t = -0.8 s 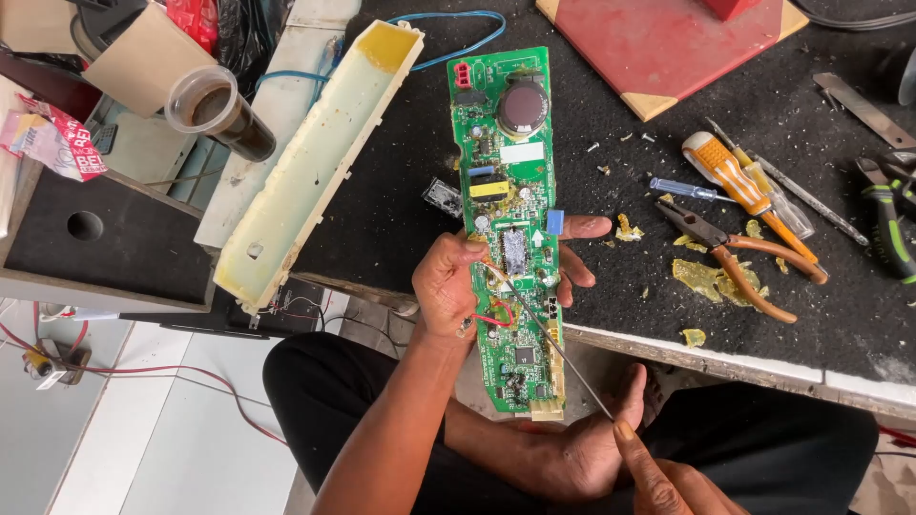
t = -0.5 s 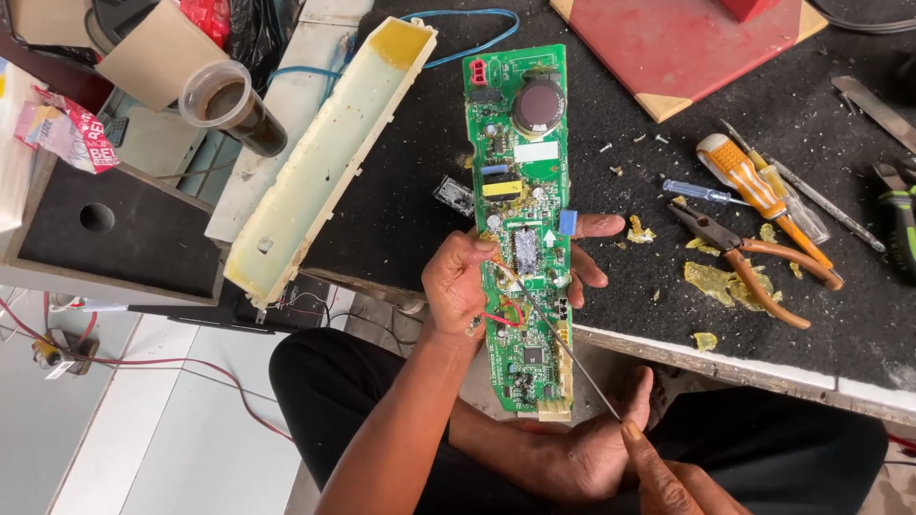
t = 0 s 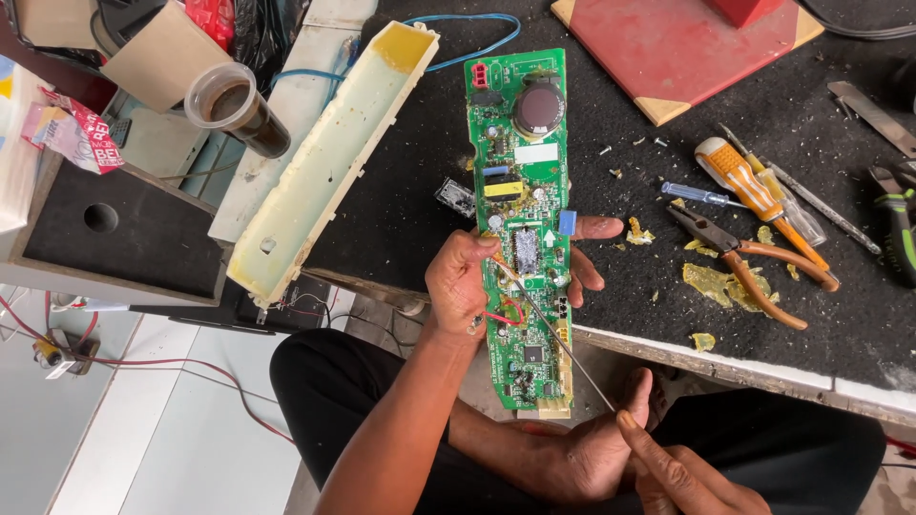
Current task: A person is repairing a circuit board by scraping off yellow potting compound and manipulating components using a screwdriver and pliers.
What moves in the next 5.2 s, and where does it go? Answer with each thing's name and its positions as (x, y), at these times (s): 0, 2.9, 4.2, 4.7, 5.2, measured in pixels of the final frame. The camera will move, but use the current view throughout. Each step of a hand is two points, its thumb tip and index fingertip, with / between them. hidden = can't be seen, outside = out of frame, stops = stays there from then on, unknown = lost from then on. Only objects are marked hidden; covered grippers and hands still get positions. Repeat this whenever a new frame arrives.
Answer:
green circuit board: (522, 229) (542, 220) (542, 220) (545, 221) (533, 224)
long thin screwdriver with amber handle: (582, 375) (907, 258) stops
small blue screwdriver: (707, 196) (707, 196) (707, 196) (707, 196) (763, 184)
left hand: (493, 247)/(546, 232) (478, 191)/(603, 217) (478, 197)/(593, 196) (478, 198)/(599, 200) (460, 202)/(595, 216)
right hand: (644, 467)/(626, 417) outside/(904, 408) outside (779, 207)/(763, 197) (754, 180)/(743, 126)

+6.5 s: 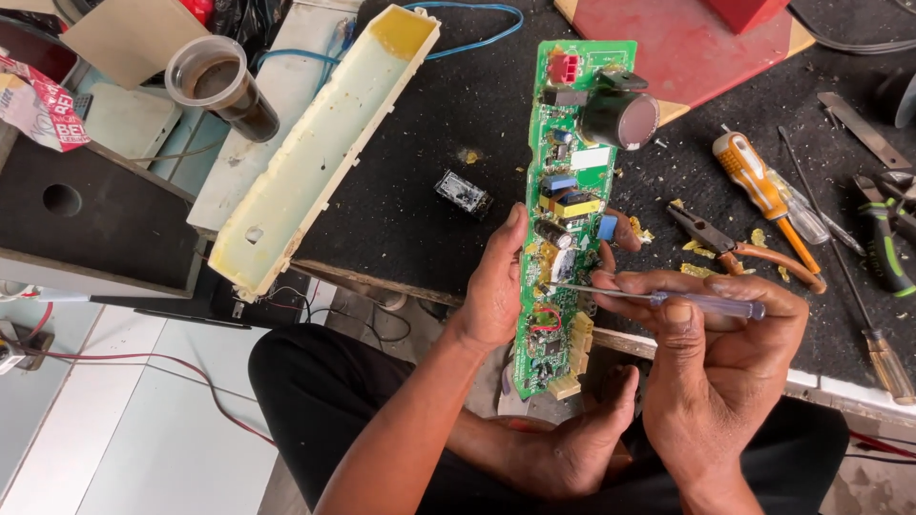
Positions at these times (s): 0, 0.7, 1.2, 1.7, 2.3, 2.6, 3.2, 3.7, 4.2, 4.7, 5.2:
green circuit board: (568, 222) (572, 220) (563, 211) (509, 187) (520, 198) (543, 215) (552, 217) (533, 217) (556, 219) (556, 229) (577, 228)
small blue screwdriver: (663, 298) (762, 223) (764, 230) stops
clear and yellow tester screwdriver: (792, 202) (792, 202) (792, 202) (792, 202) (792, 202) (792, 202) (867, 202) (687, 321) (662, 354) (611, 347) (589, 316)
left hand: (524, 208)/(612, 221) (520, 196)/(620, 222) (512, 180)/(625, 214) (449, 157)/(563, 175) (462, 164)/(577, 197) (493, 176)/(598, 206) (505, 181)/(604, 207) (484, 184)/(588, 203) (503, 185)/(608, 219) (507, 200)/(604, 251) (541, 202)/(617, 232)
right hand: (682, 307)/(721, 300) (788, 225)/(808, 212) unknown

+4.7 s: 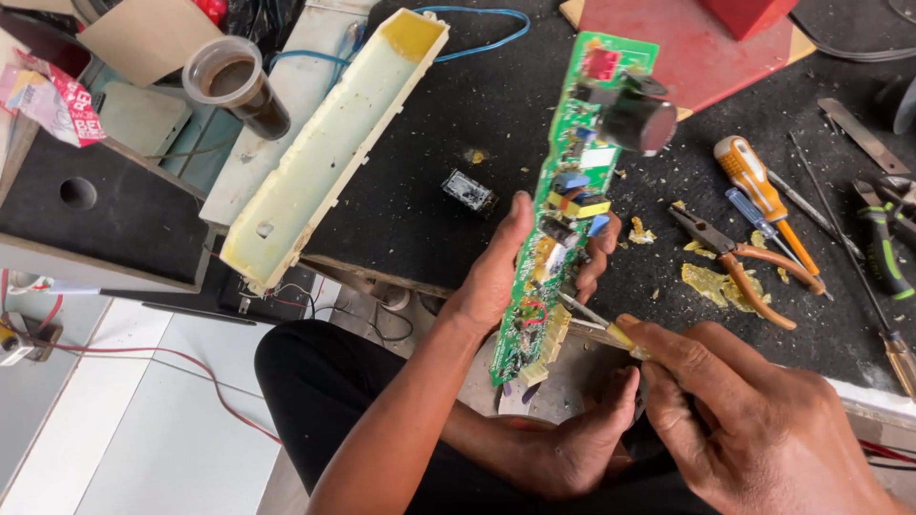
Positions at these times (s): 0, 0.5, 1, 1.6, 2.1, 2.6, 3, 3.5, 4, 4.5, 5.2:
green circuit board: (568, 222) (587, 223) (596, 228) (593, 232) (594, 227) (596, 226) (605, 220) (582, 225) (586, 231) (597, 228) (561, 206)
clear and yellow tester screwdriver: (621, 335) (601, 306) (598, 298) (593, 302) (602, 321) (591, 315) (603, 329) (579, 337) (575, 331) (574, 322) (572, 334)
left hand: (522, 193)/(614, 244) (553, 197)/(626, 228) (563, 201)/(634, 230) (557, 218)/(579, 209) (558, 201)/(632, 240) (573, 207)/(624, 251) (567, 206)/(624, 260) (535, 229)/(625, 236) (541, 240)/(625, 243) (557, 239)/(630, 246) (530, 184)/(599, 204)
right hand: (650, 380)/(627, 326) (636, 347)/(603, 295) (672, 332)/(601, 294) (658, 340)/(595, 297) (616, 352)/(600, 308) (616, 352)/(594, 310) (605, 355)/(597, 314) (598, 381)/(594, 334) (601, 378)/(585, 327) (592, 375)/(585, 323) (587, 367)/(585, 329)

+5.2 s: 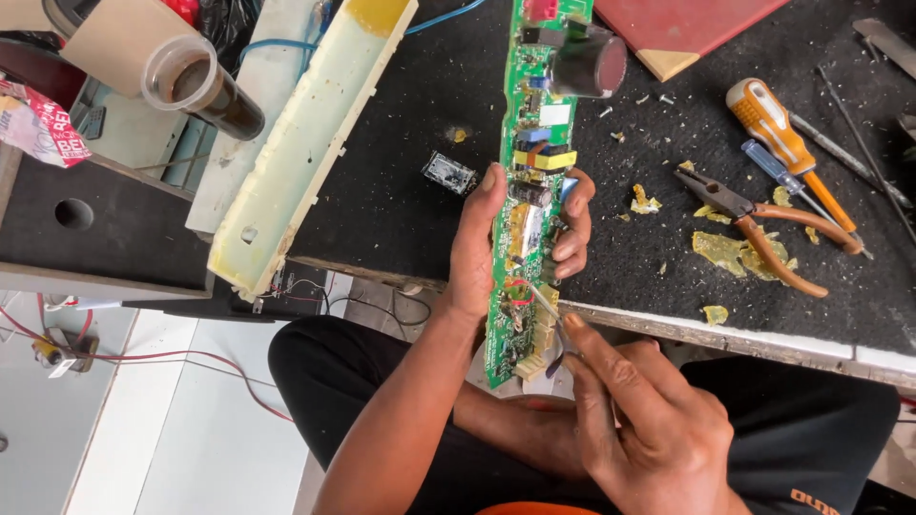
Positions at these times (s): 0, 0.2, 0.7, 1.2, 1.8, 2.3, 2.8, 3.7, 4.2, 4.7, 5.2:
green circuit board: (535, 190) (539, 191) (535, 193) (541, 195) (545, 194) (549, 196) (550, 200) (519, 199) (524, 203) (537, 207) (557, 218)
clear and yellow tester screwdriver: (563, 329) (560, 328) (558, 304) (560, 296) (570, 296) (566, 294) (563, 291) (586, 331) (563, 337) (888, 206) (866, 190)
left hand: (498, 169)/(579, 184) (505, 174)/(577, 191) (509, 174)/(563, 207) (518, 176)/(577, 203) (517, 160)/(579, 218) (525, 167)/(581, 225) (525, 173)/(584, 225) (473, 175)/(570, 196) (482, 200)/(578, 212) (490, 168)/(593, 175) (509, 174)/(605, 146)
right hand: (581, 364)/(576, 324) (578, 354)/(572, 318) (574, 340)/(563, 308) (585, 333)/(558, 294) (616, 332)/(578, 303) (617, 332)/(572, 299) (632, 333)/(563, 289) (606, 374)/(594, 330) (576, 367)/(566, 326) (892, 228)/(903, 188) (751, 224)/(773, 206)

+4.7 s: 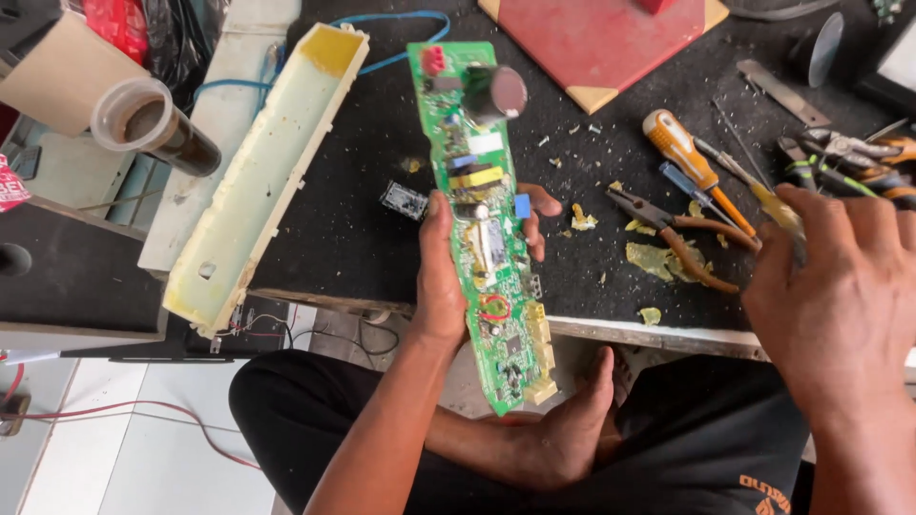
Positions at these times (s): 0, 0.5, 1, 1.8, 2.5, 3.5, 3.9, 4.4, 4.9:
green circuit board: (482, 223) (502, 232) (511, 222) (526, 232) (534, 244) (532, 237) (544, 240) stops
clear and yellow tester screwdriver: (776, 209) (757, 194) stops
long-nose pliers with brown-orange handles: (678, 232) (684, 224) (713, 321) (557, 408) (554, 408) (568, 403) (557, 411) (554, 415) (556, 408)
left hand: (438, 190)/(529, 193) (455, 194)/(538, 167) (465, 204)/(562, 170) (480, 246)/(594, 210) (487, 258)/(598, 213) (489, 241)/(594, 215) (501, 239)/(601, 219) stops
right hand: (777, 227)/(780, 193) (670, 230)/(686, 213) (694, 325)/(667, 322) (553, 413)/(533, 441) (553, 409)/(530, 428) (557, 401)/(554, 443) (551, 414)/(537, 437) (551, 415)/(530, 439) (554, 406)/(539, 438)

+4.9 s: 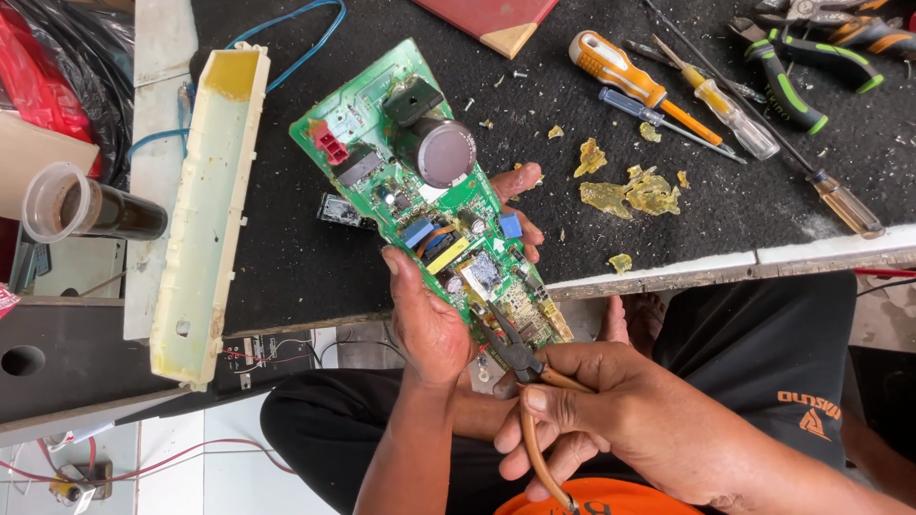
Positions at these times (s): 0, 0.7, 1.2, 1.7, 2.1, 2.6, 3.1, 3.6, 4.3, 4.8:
green circuit board: (445, 236) (454, 236) (458, 233) (471, 241) (470, 239) (466, 240) (444, 226) (444, 218) (441, 212) (439, 212)
long-nose pliers with brown-orange handles: (537, 392) (543, 382) (569, 375) (574, 340) (558, 335) (559, 330) (672, 183) stops
orange and white screwdriver: (643, 87) (643, 87) (643, 87) (643, 87) (643, 87) (643, 87) (643, 87) (635, 87) (651, 296) (607, 320)
left hand: (385, 255)/(518, 190) (401, 247)/(526, 187) (402, 226)/(518, 180) (411, 209)/(511, 179) (411, 206)/(509, 180) (406, 209)/(508, 180) (376, 192)/(481, 157) (386, 187)/(467, 142) (390, 181)/(459, 151) (390, 183)/(463, 161)
right hand: (523, 396)/(516, 432) (525, 386)/(533, 428) (553, 382)/(550, 408) (612, 365)/(570, 321) (589, 345)/(557, 312) (592, 346)/(551, 305) (635, 201)/(661, 138) (644, 106)/(641, 51) (603, 312)/(632, 275) (566, 335)/(589, 308)

